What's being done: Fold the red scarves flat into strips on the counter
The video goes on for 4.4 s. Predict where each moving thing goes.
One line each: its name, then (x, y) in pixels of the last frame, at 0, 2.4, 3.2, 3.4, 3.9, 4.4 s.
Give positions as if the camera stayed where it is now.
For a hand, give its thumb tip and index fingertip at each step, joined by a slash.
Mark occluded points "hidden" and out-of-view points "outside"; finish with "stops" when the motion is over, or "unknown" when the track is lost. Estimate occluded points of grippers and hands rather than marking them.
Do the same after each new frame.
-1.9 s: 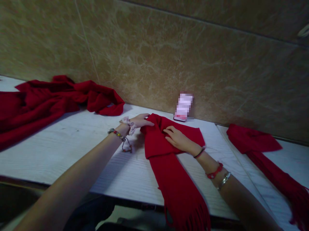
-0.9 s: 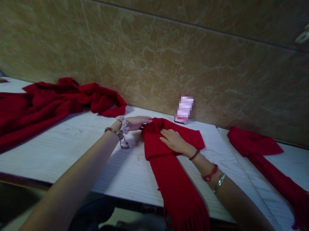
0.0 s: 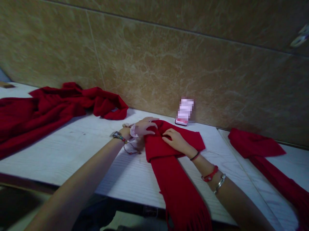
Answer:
red fringed scarf: (169, 158) (166, 161) (167, 163) (167, 164) (168, 165) (169, 162)
left hand: (155, 133)/(156, 130) (153, 135)/(156, 131) (150, 163)/(161, 148) (150, 161)/(165, 151) (156, 165)/(160, 149) (149, 148)/(143, 127)
right hand: (163, 137)/(161, 136) (178, 142)/(176, 134) (177, 159)/(168, 151) (181, 154)/(171, 152) (176, 156)/(172, 142) (191, 141)/(196, 130)

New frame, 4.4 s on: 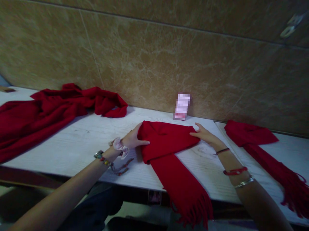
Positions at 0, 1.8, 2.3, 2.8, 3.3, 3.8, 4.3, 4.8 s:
red fringed scarf: (169, 154) (250, 147) (246, 148) (253, 145) (254, 146) (257, 144) (260, 144) (261, 146)
right hand: (189, 133)/(194, 123) (282, 124)/(281, 116) (268, 131)/(266, 126) (258, 148)/(260, 138) (276, 159)/(273, 149) outside/(297, 156) (282, 168)/(271, 164) (286, 175)/(277, 178)

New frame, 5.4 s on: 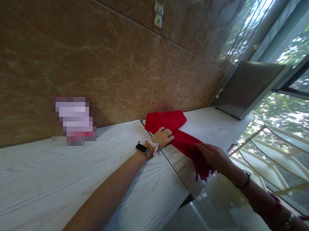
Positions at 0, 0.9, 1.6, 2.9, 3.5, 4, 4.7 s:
red fringed scarf: (177, 135) (174, 134) (172, 133) (173, 131) (173, 130) (162, 143) (162, 143)
left hand: (171, 138)/(171, 140) (161, 133)/(161, 125) (151, 126)/(151, 120) (149, 127)/(152, 121) (147, 132)/(149, 126) (63, 177)/(77, 167) unknown
right hand: (202, 150)/(193, 147) (170, 127)/(168, 122) (162, 120)/(157, 117) (180, 110)/(179, 110) (172, 111)/(170, 107) (116, 155)/(111, 153) outside

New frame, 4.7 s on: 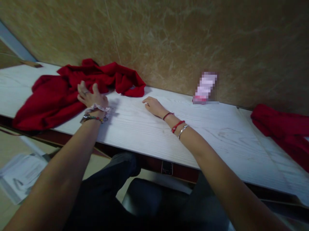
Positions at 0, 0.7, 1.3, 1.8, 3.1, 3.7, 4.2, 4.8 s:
red fringed scarf: (126, 80) (127, 81) (143, 98) (179, 112) (204, 116) (210, 101) (210, 111) (218, 105)
red fringed scarf: (92, 74) (92, 74) (97, 83) (126, 92) (141, 95) (144, 89) (141, 88) (129, 85)
left hand: (105, 99)/(96, 85) (104, 98)/(92, 90) (122, 97)/(114, 85) (148, 110)/(151, 97) (172, 123)/(181, 113) (133, 80)/(125, 67) (164, 105)/(167, 94) (119, 80)/(120, 73)
right hand: (146, 104)/(141, 104) (133, 97)/(131, 94) (156, 116)/(152, 115) (193, 105)/(188, 102) (186, 127)/(181, 118) (231, 92)/(231, 93) (185, 109)/(184, 100) (230, 91)/(226, 94)

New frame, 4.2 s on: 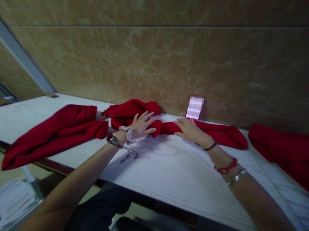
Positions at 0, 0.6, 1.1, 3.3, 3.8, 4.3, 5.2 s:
red fringed scarf: (203, 133) (206, 127) (206, 151) (204, 146) (210, 149) stops
red fringed scarf: (133, 113) (124, 109) (125, 110) (135, 116) (120, 110) (115, 112) (115, 112)
left hand: (154, 128)/(158, 117) (113, 107)/(116, 101) (142, 124)/(143, 115) (162, 131)/(169, 127) (116, 107)/(117, 111) (153, 124)/(157, 118) (149, 124)/(153, 118)
right hand: (176, 131)/(175, 122) (213, 115)/(211, 117) (163, 147)/(161, 137) (185, 135)/(185, 123) (206, 130)/(204, 132) (189, 138)/(187, 134) (202, 126)/(197, 125)

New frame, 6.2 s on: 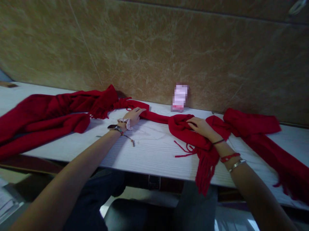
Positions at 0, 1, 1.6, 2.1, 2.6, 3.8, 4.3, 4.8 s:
red fringed scarf: (191, 133) (178, 134) (175, 135) (176, 135) stops
left hand: (138, 117)/(145, 109) (144, 121)/(151, 116) (147, 126)/(151, 120) (147, 124)/(151, 119) (167, 131)/(170, 125) (162, 133)/(173, 125) (166, 129)/(168, 130) (167, 129)/(169, 129)
right hand: (188, 124)/(185, 123) (179, 137)/(175, 127) (178, 131)/(174, 127) (180, 127)/(178, 123) (185, 137)/(181, 132) (184, 125)/(182, 127) (181, 134)/(176, 131) (183, 127)/(181, 129)

